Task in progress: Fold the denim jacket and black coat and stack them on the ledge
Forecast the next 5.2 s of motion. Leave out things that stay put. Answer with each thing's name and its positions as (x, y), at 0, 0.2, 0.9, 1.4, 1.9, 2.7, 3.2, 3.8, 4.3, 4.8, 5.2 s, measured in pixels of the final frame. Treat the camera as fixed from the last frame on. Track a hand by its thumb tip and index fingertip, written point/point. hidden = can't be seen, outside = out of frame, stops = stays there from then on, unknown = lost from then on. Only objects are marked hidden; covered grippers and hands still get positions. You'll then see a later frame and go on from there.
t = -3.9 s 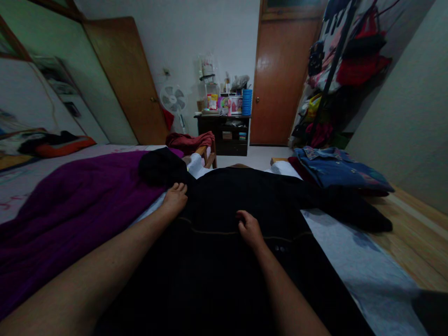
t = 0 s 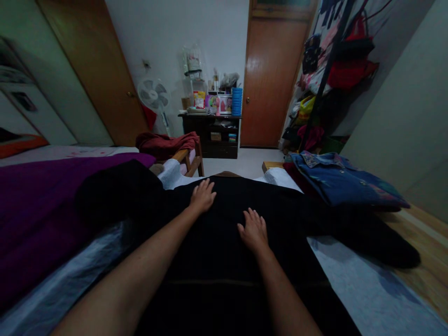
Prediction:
black coat: (224, 259) (223, 259) (224, 258) (225, 258) (224, 259) (224, 259) (224, 260) (224, 260) (222, 263) (222, 267) (222, 271)
left hand: (214, 194)/(213, 184) (229, 202)/(224, 192) (224, 193)/(219, 186) (212, 187)/(213, 183) (214, 192)/(213, 189) unknown

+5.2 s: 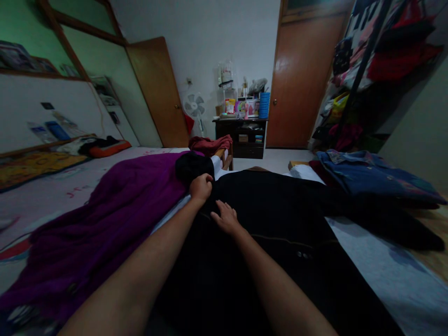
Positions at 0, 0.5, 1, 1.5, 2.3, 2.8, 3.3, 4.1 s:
left hand: (208, 182)/(212, 179) (205, 180)/(209, 181) (200, 177)/(203, 170) (193, 164)/(194, 167) (213, 199)/(216, 197) (214, 199)/(218, 197) (211, 198)/(215, 194) (229, 217)/(223, 207)
right hand: (212, 215)/(216, 202) (216, 208)/(218, 201) (206, 216)/(209, 207) (205, 217)/(213, 200) (213, 216)/(219, 205) (265, 209)/(272, 199) (285, 213)/(292, 205) (322, 212)/(328, 218)

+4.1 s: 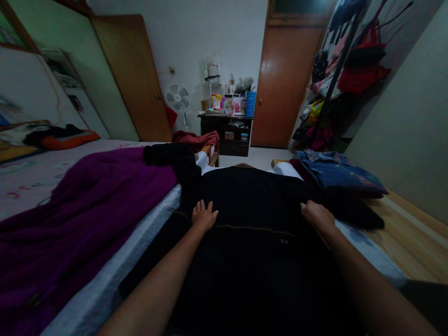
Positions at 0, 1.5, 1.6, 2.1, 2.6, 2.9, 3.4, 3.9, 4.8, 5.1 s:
black coat: (242, 227) (243, 236) (243, 236) (243, 236) (246, 241) (247, 240) (247, 238) stops
left hand: (217, 212)/(211, 203) (241, 267)/(240, 246) (240, 268)/(240, 248) (201, 286)/(211, 265) (139, 293)/(155, 259) (153, 287)/(159, 254) (143, 295)/(149, 265) (157, 263)/(164, 252) (124, 276)/(145, 254) (132, 273)/(149, 264)
right hand: (301, 204)/(305, 209) (259, 251)/(255, 235) (251, 261)/(248, 244) (252, 271)/(246, 251) outside/(209, 293) (221, 325)/(211, 311) (242, 284)/(242, 279) (249, 272)/(247, 262) outside/(209, 307) outside/(207, 314)

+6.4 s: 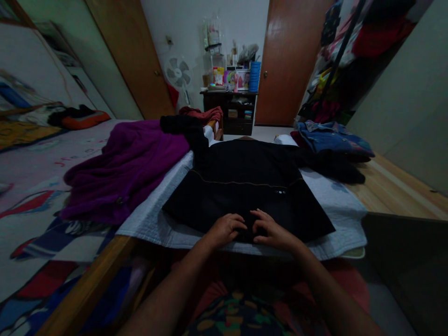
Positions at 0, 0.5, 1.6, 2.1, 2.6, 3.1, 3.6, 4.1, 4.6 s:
left hand: (239, 232)/(248, 231) (240, 242)/(242, 236) (256, 226)/(257, 208) (256, 227)/(257, 208) (255, 228)/(257, 208) (255, 216)/(248, 199) (237, 192)/(235, 185) (244, 192)/(239, 182) (234, 187)/(225, 179)
right hand: (255, 241)/(254, 235) (257, 239)/(256, 234) (308, 203)/(310, 196) (312, 211)/(315, 201) (279, 198)/(276, 188) (255, 200)/(256, 190) (255, 200)/(256, 190) unknown

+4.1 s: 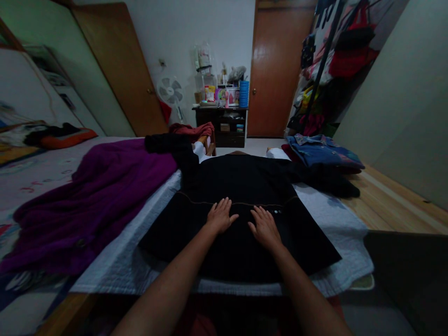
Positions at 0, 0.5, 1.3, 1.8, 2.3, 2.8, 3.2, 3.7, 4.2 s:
left hand: (238, 215)/(231, 202) (226, 209)/(216, 199) (228, 212)/(217, 201) (230, 211)/(224, 203) (223, 207)/(226, 204) (223, 208)/(226, 203) (225, 204)/(226, 204) (224, 201)/(225, 203) (221, 197)/(220, 196)

